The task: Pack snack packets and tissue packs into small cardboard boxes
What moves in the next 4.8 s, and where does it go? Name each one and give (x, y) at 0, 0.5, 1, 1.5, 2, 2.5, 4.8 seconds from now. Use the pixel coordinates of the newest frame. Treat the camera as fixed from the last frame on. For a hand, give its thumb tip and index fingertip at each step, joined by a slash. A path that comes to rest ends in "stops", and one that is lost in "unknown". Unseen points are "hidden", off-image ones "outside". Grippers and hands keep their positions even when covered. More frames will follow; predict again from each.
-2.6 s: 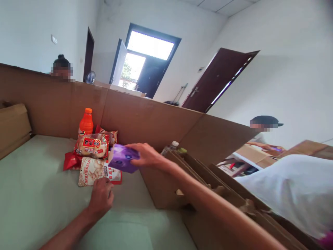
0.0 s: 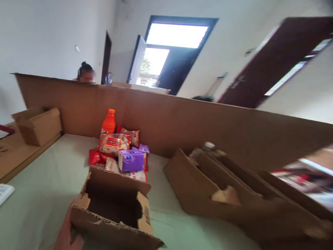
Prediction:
purple tissue pack: (131, 160) (134, 159) (143, 154) (117, 199) (108, 204) (121, 207) hidden
small cardboard box with barcode: (113, 208) (116, 205) (116, 205) (123, 219) (124, 210) (123, 207) (102, 204)

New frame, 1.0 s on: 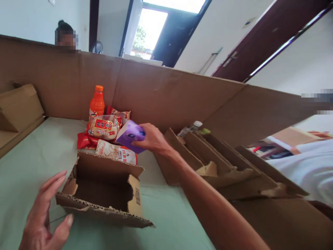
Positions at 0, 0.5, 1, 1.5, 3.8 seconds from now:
purple tissue pack: (131, 136) (101, 188) (95, 190) (106, 195) hidden
small cardboard box with barcode: (103, 190) (110, 202) (111, 193) (110, 191) (89, 190)
left hand: (66, 209)/(63, 180) (70, 207)/(74, 196) (71, 209)/(73, 212) (75, 201)/(81, 192) unknown
right hand: (133, 142)/(136, 129) (110, 196)/(113, 179) (102, 207)/(104, 187) (128, 175)/(119, 174) (122, 225)/(114, 190)

